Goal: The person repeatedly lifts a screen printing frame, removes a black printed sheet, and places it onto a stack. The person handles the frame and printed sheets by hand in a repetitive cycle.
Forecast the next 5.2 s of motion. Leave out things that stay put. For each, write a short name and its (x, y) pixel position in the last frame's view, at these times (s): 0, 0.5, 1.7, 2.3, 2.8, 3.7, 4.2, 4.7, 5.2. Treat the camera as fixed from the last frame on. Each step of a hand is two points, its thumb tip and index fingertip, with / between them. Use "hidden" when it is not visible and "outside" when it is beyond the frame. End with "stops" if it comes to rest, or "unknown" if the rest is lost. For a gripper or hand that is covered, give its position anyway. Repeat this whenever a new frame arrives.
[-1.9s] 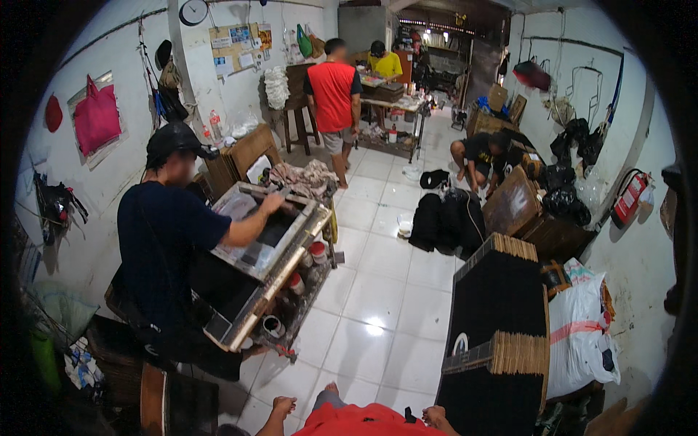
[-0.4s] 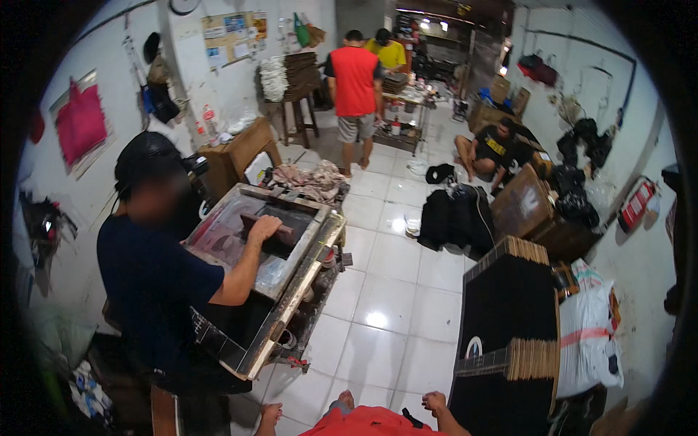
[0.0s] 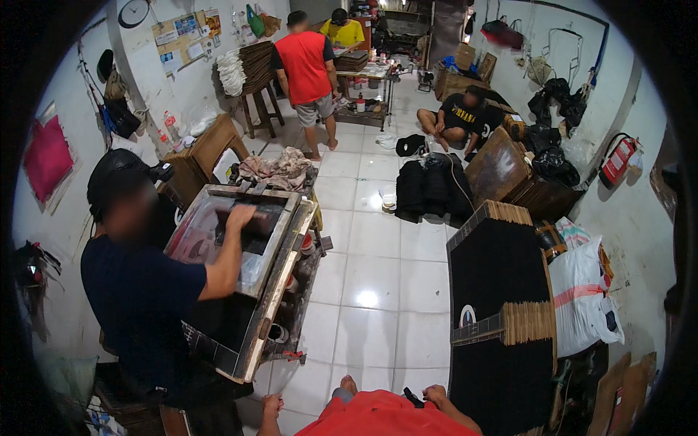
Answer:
board with black printed sheet: (227, 311) (227, 311) (227, 311) (226, 274) (297, 304) (573, 325) (596, 351) (590, 369) (528, 384)
left hand: (281, 394)/(280, 397) (285, 396)/(285, 399) (251, 392)/(251, 394) (224, 374)/(223, 378) (280, 404)/(282, 416) (535, 199)/(511, 185) (590, 240)/(581, 236) (609, 276)/(602, 273) (540, 400)/(545, 390)
right hand: (423, 391)/(424, 391) (421, 381)/(423, 378) (398, 385)/(401, 385) (262, 288)/(261, 283) (368, 325)/(364, 317) (549, 427)/(561, 411) outside outside (531, 430)/(544, 423)

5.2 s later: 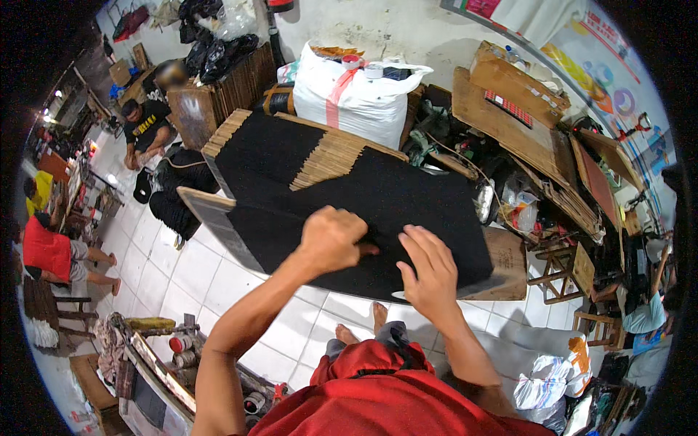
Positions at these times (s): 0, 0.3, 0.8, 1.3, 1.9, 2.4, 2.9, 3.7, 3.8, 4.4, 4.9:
board with black printed sheet: (333, 253) (334, 259) (367, 260) (369, 257) (373, 250) (367, 248) stops
left hand: (368, 244)/(354, 236) (358, 267)/(356, 255) (327, 353)/(315, 348) (339, 368)/(330, 372) (334, 373)/(326, 378) (330, 358)/(324, 361) (303, 357)/(301, 362) (330, 289)/(330, 296) (342, 284)/(342, 291) (334, 292)/(337, 296) (359, 369)/(356, 372)
right hand: (408, 268)/(408, 249) (372, 276)/(373, 272) (375, 266)/(375, 261) (380, 253)/(381, 251) (383, 243)/(386, 242) (400, 272)/(404, 264) (435, 318)/(438, 316) (419, 344)/(421, 344) (423, 333)/(425, 334) (441, 296)/(440, 299) (413, 262)/(414, 264)

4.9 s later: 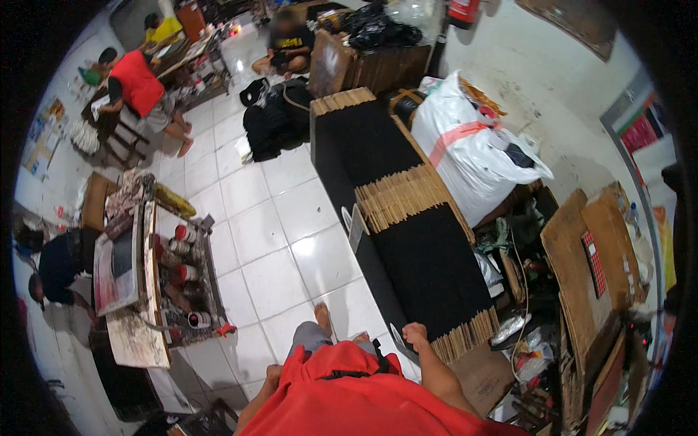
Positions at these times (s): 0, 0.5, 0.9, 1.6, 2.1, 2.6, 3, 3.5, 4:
left hand: (288, 370)/(284, 369) (274, 307)/(274, 312) (241, 275)/(241, 278) (233, 291)/(231, 294) (236, 304)/(235, 307) (256, 282)/(254, 285) (260, 345)/(259, 348) (274, 346)/(273, 348) (266, 353)/(265, 355)
right hand: (403, 330)/(403, 333) (389, 298)/(390, 297) (389, 284)/(394, 280) (397, 290)/(400, 288) (396, 289)/(400, 287) (389, 297)/(395, 293) (398, 295)/(401, 291) (398, 293)/(401, 289) (392, 304)/(399, 297)

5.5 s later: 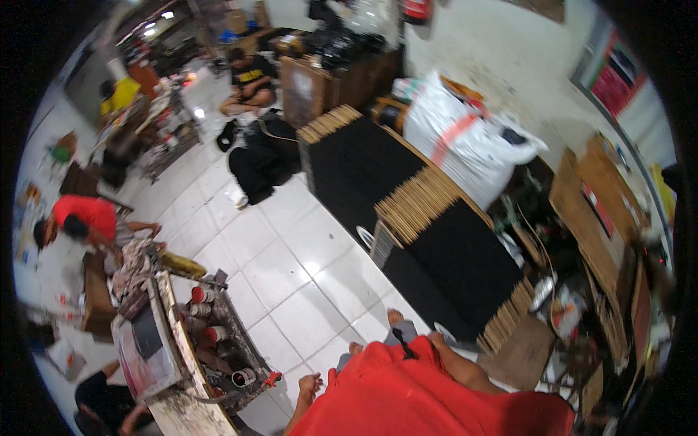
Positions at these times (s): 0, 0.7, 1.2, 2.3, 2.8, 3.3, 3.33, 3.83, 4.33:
left hand: (319, 374)/(321, 377) (344, 363)/(349, 366) (340, 353)/(345, 357) (350, 359)/(354, 365) (359, 363)/(357, 369) (350, 357)/(350, 362) (349, 356)/(349, 361) (335, 346)/(336, 355) (325, 350)/(327, 359)
right hand: (425, 339)/(428, 340) (406, 295)/(406, 290) (370, 280)/(363, 273) (401, 290)/(398, 287) (410, 294)/(407, 291) (408, 289)/(410, 290) (409, 289)/(411, 290) (406, 293)/(407, 292) (389, 299)/(388, 298)

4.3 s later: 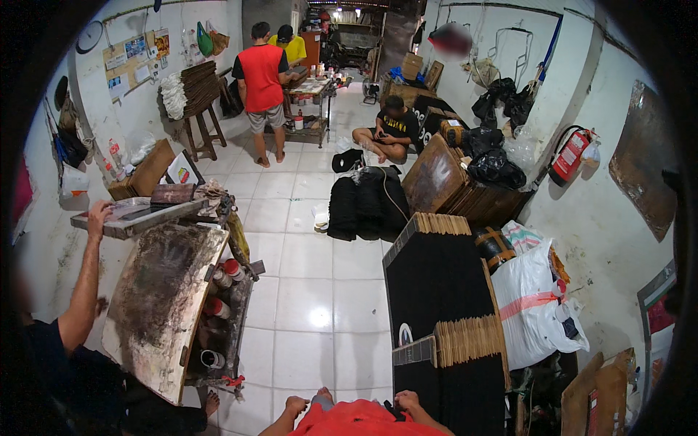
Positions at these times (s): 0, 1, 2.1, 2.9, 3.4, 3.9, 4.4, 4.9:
left hand: (311, 400)/(307, 408) (317, 405)/(313, 408) (327, 404)/(322, 407) stops

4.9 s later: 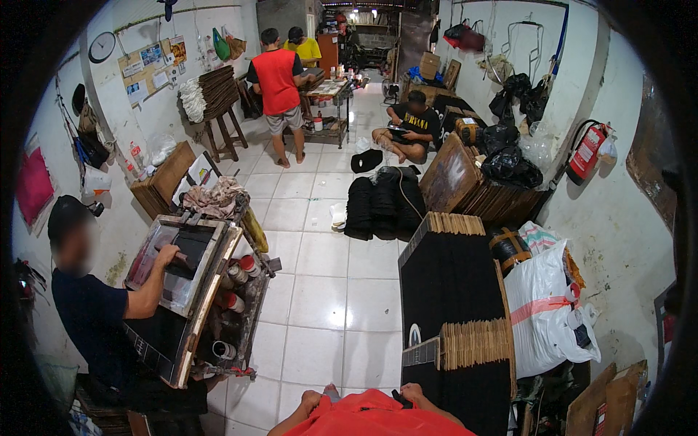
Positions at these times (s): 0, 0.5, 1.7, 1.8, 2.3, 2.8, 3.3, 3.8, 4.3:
left hand: (326, 398)/(319, 402) (324, 398)/(321, 402) (327, 397)/(321, 401) (328, 396)/(322, 401) (328, 400)/(322, 403) (329, 402)/(322, 405) (329, 403)/(322, 406) (330, 402)/(322, 405) (276, 400)/(278, 405)

